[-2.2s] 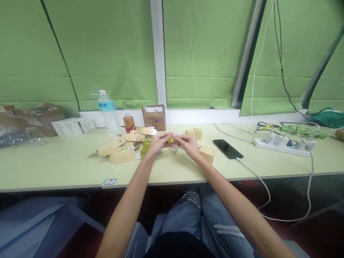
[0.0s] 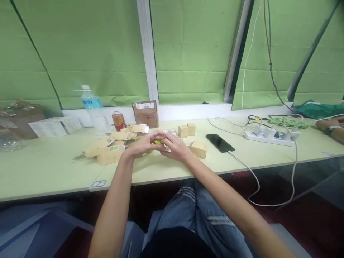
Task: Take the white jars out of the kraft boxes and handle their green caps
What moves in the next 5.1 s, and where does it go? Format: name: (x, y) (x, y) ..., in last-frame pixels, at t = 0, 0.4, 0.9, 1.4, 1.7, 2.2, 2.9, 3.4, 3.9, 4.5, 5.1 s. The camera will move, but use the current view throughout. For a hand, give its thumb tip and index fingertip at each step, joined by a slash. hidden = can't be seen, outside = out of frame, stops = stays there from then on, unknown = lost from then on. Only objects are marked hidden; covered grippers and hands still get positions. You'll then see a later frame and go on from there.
kraft box with green label: (198, 149) (198, 149) (198, 149) (198, 148) (198, 144) (202, 144) (203, 147) (201, 148) (202, 148) (206, 145) (206, 141)
green cap: (158, 143) (157, 144) (144, 159) (142, 154) stops
left hand: (166, 149)/(170, 137) (165, 150)/(167, 128) (152, 162)/(150, 147) (150, 160)/(148, 138) (179, 140)/(180, 134) (205, 147)/(201, 134) (201, 147)/(198, 136) (197, 151)/(199, 137) (200, 148)/(199, 138) (192, 141)/(200, 139) (197, 144)/(199, 136)
right hand: (160, 147)/(160, 146) (159, 149)/(162, 147) (166, 143)/(161, 142) (197, 151)/(200, 143) (200, 152)/(202, 126) (199, 150)/(201, 127) (193, 154)/(193, 138) (193, 158)/(191, 140) (194, 156)/(193, 139) (196, 154)/(196, 136) (201, 149)/(200, 130)

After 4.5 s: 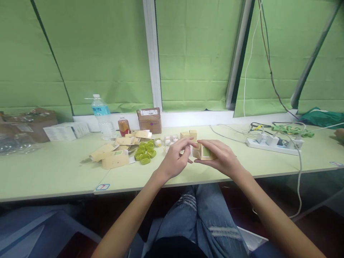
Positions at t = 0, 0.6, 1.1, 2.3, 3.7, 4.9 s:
kraft box with green label: (204, 152) (205, 148) (199, 153) (119, 155) (114, 156) (114, 156)
kraft box with green label: (185, 135) hidden hidden (183, 138) (202, 155) (202, 155)
left hand: (192, 147)/(200, 146) (197, 151)/(199, 143) (186, 139)/(180, 148) (122, 145)/(119, 135) (193, 159)/(197, 156) (186, 150)/(185, 152)
right hand: (196, 160)/(196, 143) (201, 155)/(200, 137) (203, 151)/(204, 155) (180, 135)/(186, 133) (197, 160)/(196, 140) (198, 158)/(193, 142)

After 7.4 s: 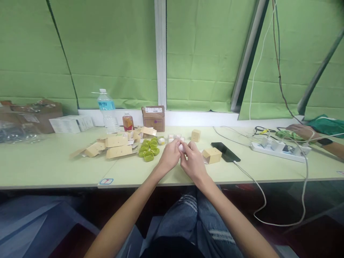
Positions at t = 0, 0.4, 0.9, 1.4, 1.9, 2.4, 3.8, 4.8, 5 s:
kraft box with green label: (212, 156) (212, 156) (212, 156) (212, 156) (212, 156) (212, 156) (210, 156) (204, 143) (205, 151)
green cap: hidden hidden (175, 141) (183, 143) (192, 145) (194, 148) hidden (162, 155) (162, 155)
small white jar: (181, 147) (182, 146) (186, 154) (184, 161) stops
left hand: (181, 144)/(185, 147) (183, 141)/(185, 144) (175, 134)/(176, 138) (183, 137)/(185, 141) (194, 143)/(190, 140) (194, 143)/(190, 141) (166, 151)/(167, 154) (210, 148)/(197, 132) (200, 137)/(203, 142)
right hand: (182, 150)/(178, 142) (182, 149)/(178, 142) (188, 157)/(183, 150) (192, 154)/(187, 150) (192, 145)/(192, 150) (193, 147)/(193, 151) (210, 151)/(208, 149) (209, 148)/(210, 134) (201, 161)/(196, 142)

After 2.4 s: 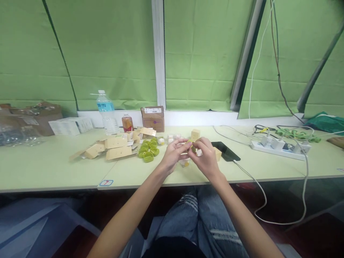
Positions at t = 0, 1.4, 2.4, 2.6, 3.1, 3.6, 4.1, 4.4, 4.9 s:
kraft box with green label: (217, 153) (209, 155) (202, 143) (203, 151) (218, 153) (216, 156) (217, 155) (219, 152) (208, 150)
green cap: (193, 148) hidden (162, 155) stops
left hand: (193, 142)/(189, 141) (165, 151)/(167, 154) (209, 148)/(196, 132) (199, 137)/(202, 141) (207, 151)/(208, 139) (201, 159)/(210, 147) (207, 156)/(204, 161) (205, 153)/(208, 146) (205, 163)/(201, 139)
right hand: (192, 147)/(192, 150) (210, 151)/(207, 148) (208, 147)/(209, 134) (200, 161)/(195, 142) (215, 161)/(206, 140) (212, 163)/(201, 144) (212, 164)/(202, 145) (213, 161)/(207, 140) (206, 161)/(204, 145)

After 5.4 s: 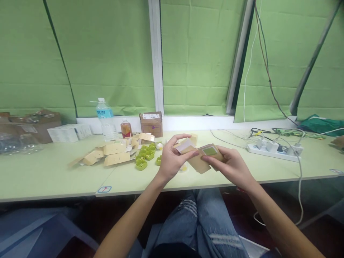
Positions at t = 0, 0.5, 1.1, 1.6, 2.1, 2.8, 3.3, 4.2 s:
kraft box with green label: (200, 156) (161, 134) (123, 146) (122, 144) stops
kraft box: (193, 139) (193, 139) (192, 140) (205, 140) (216, 166) (212, 160) (215, 157) (207, 164)
left hand: (200, 152)/(192, 138) (162, 136)/(163, 137) (125, 151)/(123, 141) (120, 138)/(119, 130) (220, 170)/(221, 154) (207, 153)/(206, 148) (196, 152)/(206, 150) (195, 160)/(201, 161)
right hand: (204, 157)/(204, 159) (209, 150)/(208, 146) (190, 141)/(198, 133) (205, 139)/(205, 134) (217, 149)/(200, 156) (207, 169)/(203, 154) (210, 165)/(208, 153) (203, 172)/(199, 156)

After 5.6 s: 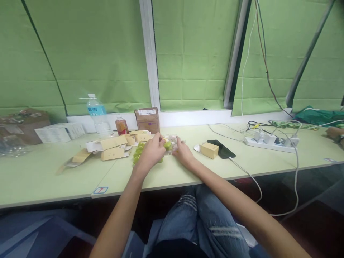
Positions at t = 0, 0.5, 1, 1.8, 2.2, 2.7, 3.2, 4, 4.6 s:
green cap: (168, 145) (176, 153) (180, 157) (179, 154) (181, 146) (179, 145) (177, 144) (185, 151) (186, 150)
small white jar: (169, 150) (177, 158) (183, 161) (181, 157) (184, 152) (187, 151) (183, 150) hidden hidden
left hand: (164, 141)/(164, 144) (173, 151)/(174, 152) (175, 154)/(177, 155) (178, 146)/(179, 152) (190, 147)/(190, 142) (186, 145)/(189, 147) (176, 137)/(176, 140) (189, 144)/(188, 148) (194, 149)/(189, 155)
right hand: (174, 152)/(176, 137) (188, 152)/(186, 152) (178, 166)/(179, 156) (181, 160)/(178, 147) (186, 157)/(183, 144) (187, 156)/(183, 145) (183, 155)/(179, 144) (188, 152)/(184, 150) (189, 152)/(190, 155)

